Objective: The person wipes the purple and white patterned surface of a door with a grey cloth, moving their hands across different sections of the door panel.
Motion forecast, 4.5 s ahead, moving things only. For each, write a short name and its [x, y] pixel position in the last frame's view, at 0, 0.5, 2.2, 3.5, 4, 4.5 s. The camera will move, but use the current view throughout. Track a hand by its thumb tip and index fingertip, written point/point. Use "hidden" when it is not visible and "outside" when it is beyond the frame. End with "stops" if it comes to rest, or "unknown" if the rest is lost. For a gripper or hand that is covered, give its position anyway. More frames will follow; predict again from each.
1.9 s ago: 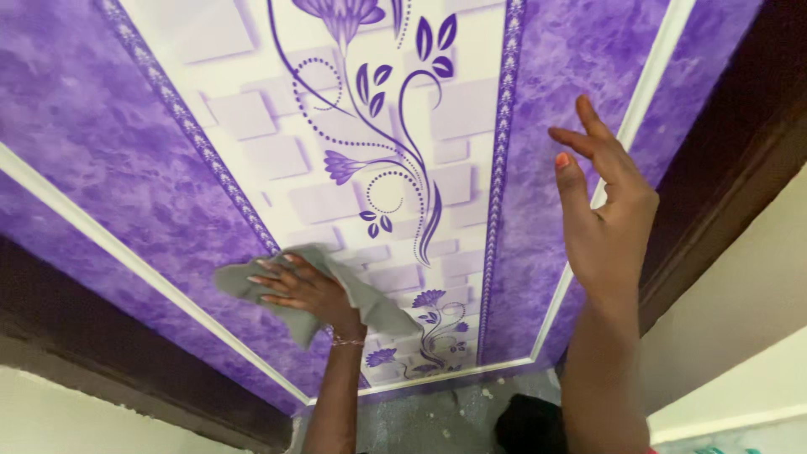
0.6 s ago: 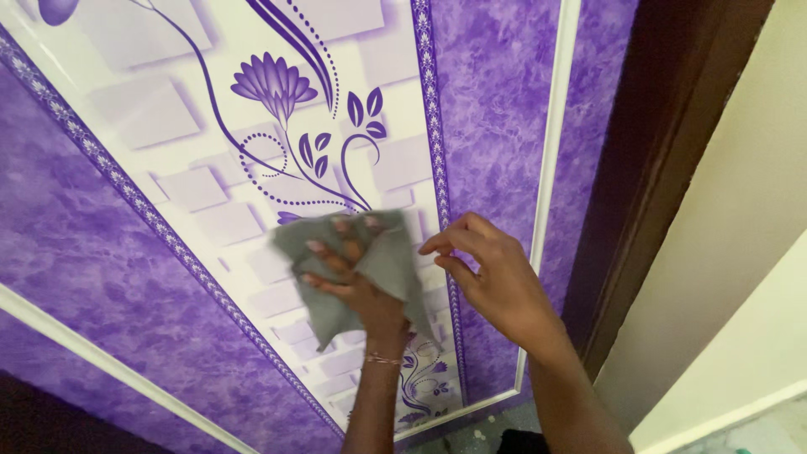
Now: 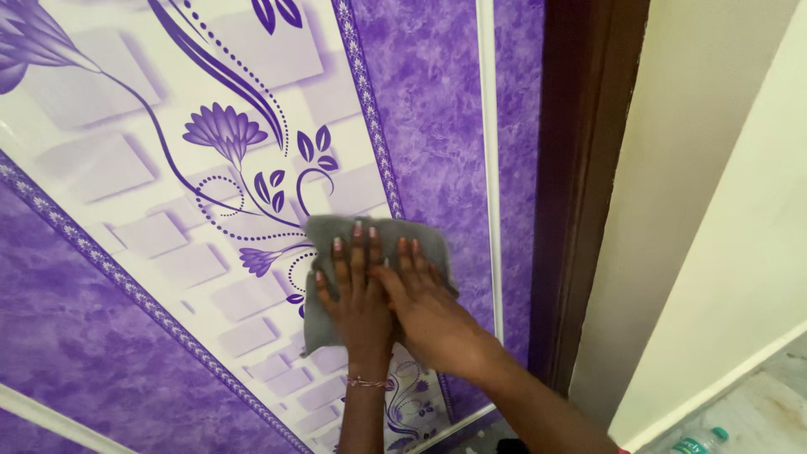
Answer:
grey cloth: [375, 275] [395, 157] [167, 103] [389, 48] [489, 222] [469, 193]
left hand: [383, 272]/[373, 233] [266, 316]/[220, 304] [175, 347]/[168, 351] [148, 350]/[140, 360] [135, 375]/[123, 375] [154, 386]/[168, 366]
right hand: [394, 311]/[381, 264] [330, 185]/[357, 111] [108, 119]/[71, 45] [330, 12]/outside [470, 234]/[473, 186] [416, 220]/[447, 152]

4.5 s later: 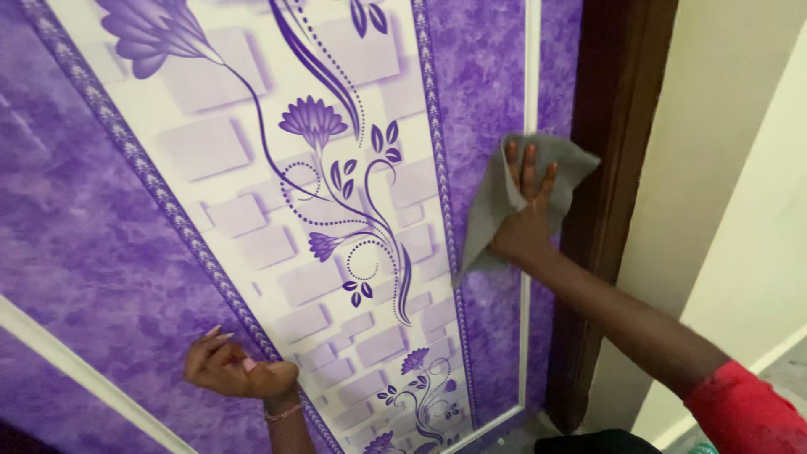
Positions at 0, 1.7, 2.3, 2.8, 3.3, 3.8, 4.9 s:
grey cloth: [520, 195] [295, 143] [445, 344] [411, 111] [507, 110] [506, 302] [37, 339]
left hand: [236, 356]/[240, 342] [200, 347]/[167, 322] [213, 351]/[182, 324] [195, 355]/[159, 323] [199, 344]/[164, 314] [201, 347]/[167, 316] [131, 445]/[88, 443]
right hand: [466, 220]/[502, 158] [229, 131]/[236, 63] [437, 367]/[402, 362] [381, 104]/[381, 36] [500, 86]/[516, 43] [494, 302]/[499, 267] [5, 384]/outside

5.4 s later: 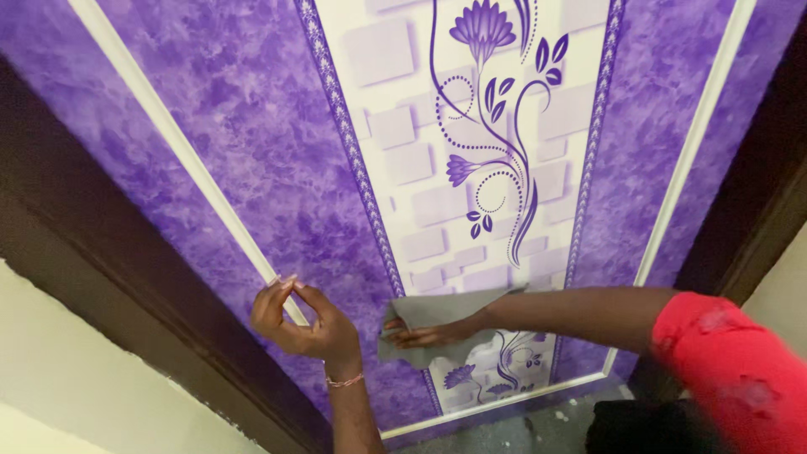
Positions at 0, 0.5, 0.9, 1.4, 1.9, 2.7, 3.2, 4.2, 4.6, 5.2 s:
grey cloth: [439, 324] [473, 30] [459, 255] [530, 213] [713, 26] [599, 296] [497, 318] [501, 290] [509, 282] [509, 282]
left hand: [296, 281]/[290, 283] [347, 259]/[339, 251] [348, 264]/[344, 252] [356, 257]/[341, 232] [350, 245]/[324, 218] [439, 297]/[408, 272] [519, 344]/[511, 308] [497, 267]/[495, 237] [518, 269]/[526, 239] [521, 267]/[525, 235]
right hand: [423, 342]/[389, 340] [444, 6]/outside [443, 268]/[431, 234] [514, 244]/[486, 221] outside [561, 298]/[598, 264] [476, 351]/[463, 302] [531, 327]/[538, 284] [533, 329]/[537, 288] [535, 332]/[535, 295]

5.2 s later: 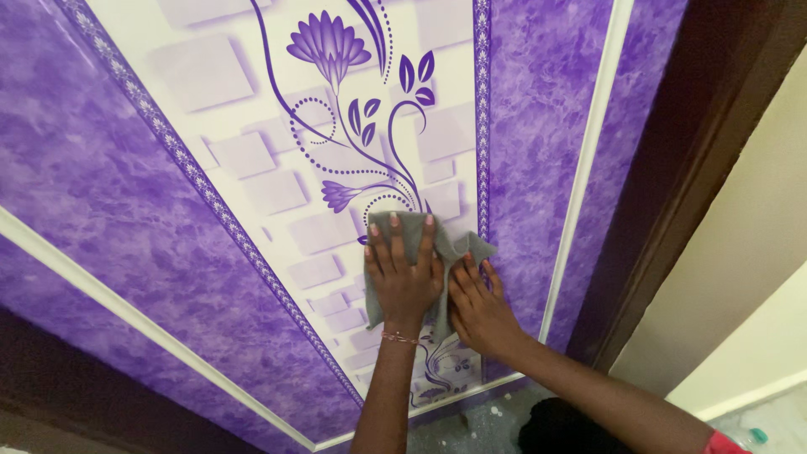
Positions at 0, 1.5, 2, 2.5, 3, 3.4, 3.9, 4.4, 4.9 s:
grey cloth: [422, 265] [430, 262] [435, 266] [402, 236] [333, 269] [455, 216] [529, 241] [517, 252] [378, 249]
left hand: [430, 249]/[427, 218] [445, 243]/[438, 210] [448, 253]/[446, 220] [390, 234]/[356, 206] [339, 271]/[274, 267] [451, 247]/[426, 210] [536, 258]/[537, 220] [514, 265]/[517, 229] [389, 261]/[352, 228]
right hand: [454, 309]/[451, 273] [456, 301]/[456, 271] [459, 300]/[461, 269] [438, 255]/[442, 218] [341, 298]/[328, 275] [479, 215]/[476, 197] [539, 255]/[545, 234] [509, 271]/[515, 253] [396, 263]/[395, 240]

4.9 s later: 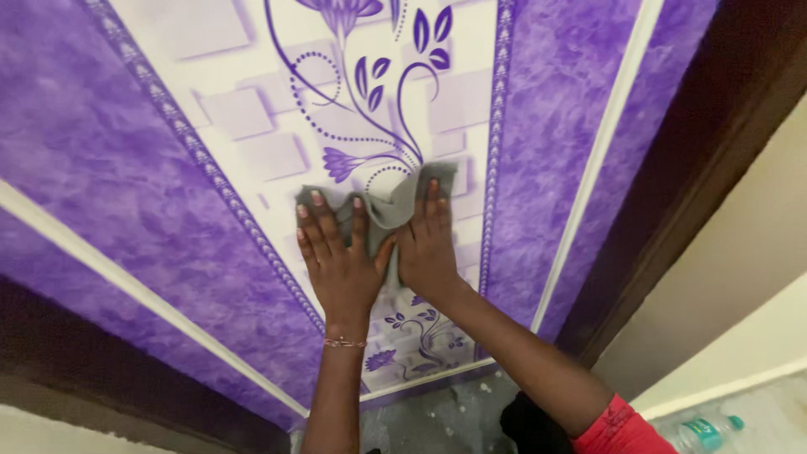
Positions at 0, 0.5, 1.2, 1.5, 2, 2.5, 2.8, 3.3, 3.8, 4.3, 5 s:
grey cloth: [381, 221] [265, 302] [379, 284] [437, 271] [443, 225] [454, 266] [441, 238] [445, 219] [450, 228] [490, 19] [119, 216]
left hand: [392, 234]/[355, 197] [276, 306]/[215, 296] [389, 293]/[349, 269] [444, 281]/[429, 251] [446, 232]/[424, 198] [445, 283]/[434, 255] [436, 254]/[415, 219] [428, 233]/[410, 193] [425, 261]/[402, 229] [281, 254]/[227, 243] [231, 331]/[203, 326]
right hand: [399, 237]/[398, 212] [296, 312]/[265, 296] [404, 301]/[395, 287] [458, 286]/[451, 268] [451, 242]/[460, 211] [451, 288]/[448, 265] [442, 261]/[445, 230] [432, 223]/[440, 184] [454, 221]/[463, 182] [427, 51]/[444, 11] [78, 236]/[8, 187]

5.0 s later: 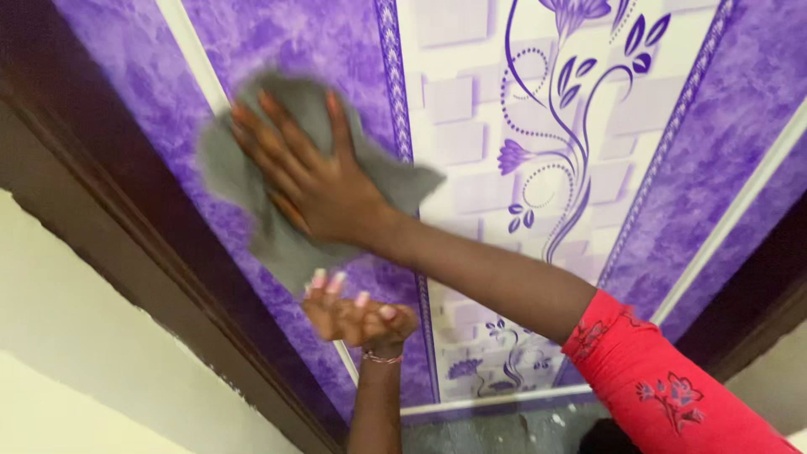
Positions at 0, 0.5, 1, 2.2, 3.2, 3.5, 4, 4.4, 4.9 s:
grey cloth: [303, 174] [481, 267] outside outside [696, 288] [724, 79] [183, 32] [164, 185] [373, 358]
left hand: [381, 301]/[359, 290] [393, 258]/[376, 231] [423, 230]/[390, 197] [409, 226]/[389, 186] [409, 235]/[386, 196] [417, 244]/[395, 208] [403, 263]/[380, 239] [166, 353]/[120, 368] [204, 307]/[181, 301]
right hand: [263, 185]/[239, 129] [460, 271]/[428, 254] outside outside [641, 286]/[706, 244] [609, 95]/outside [128, 121]/outside [127, 220]/[78, 151] [361, 376]/[325, 368]

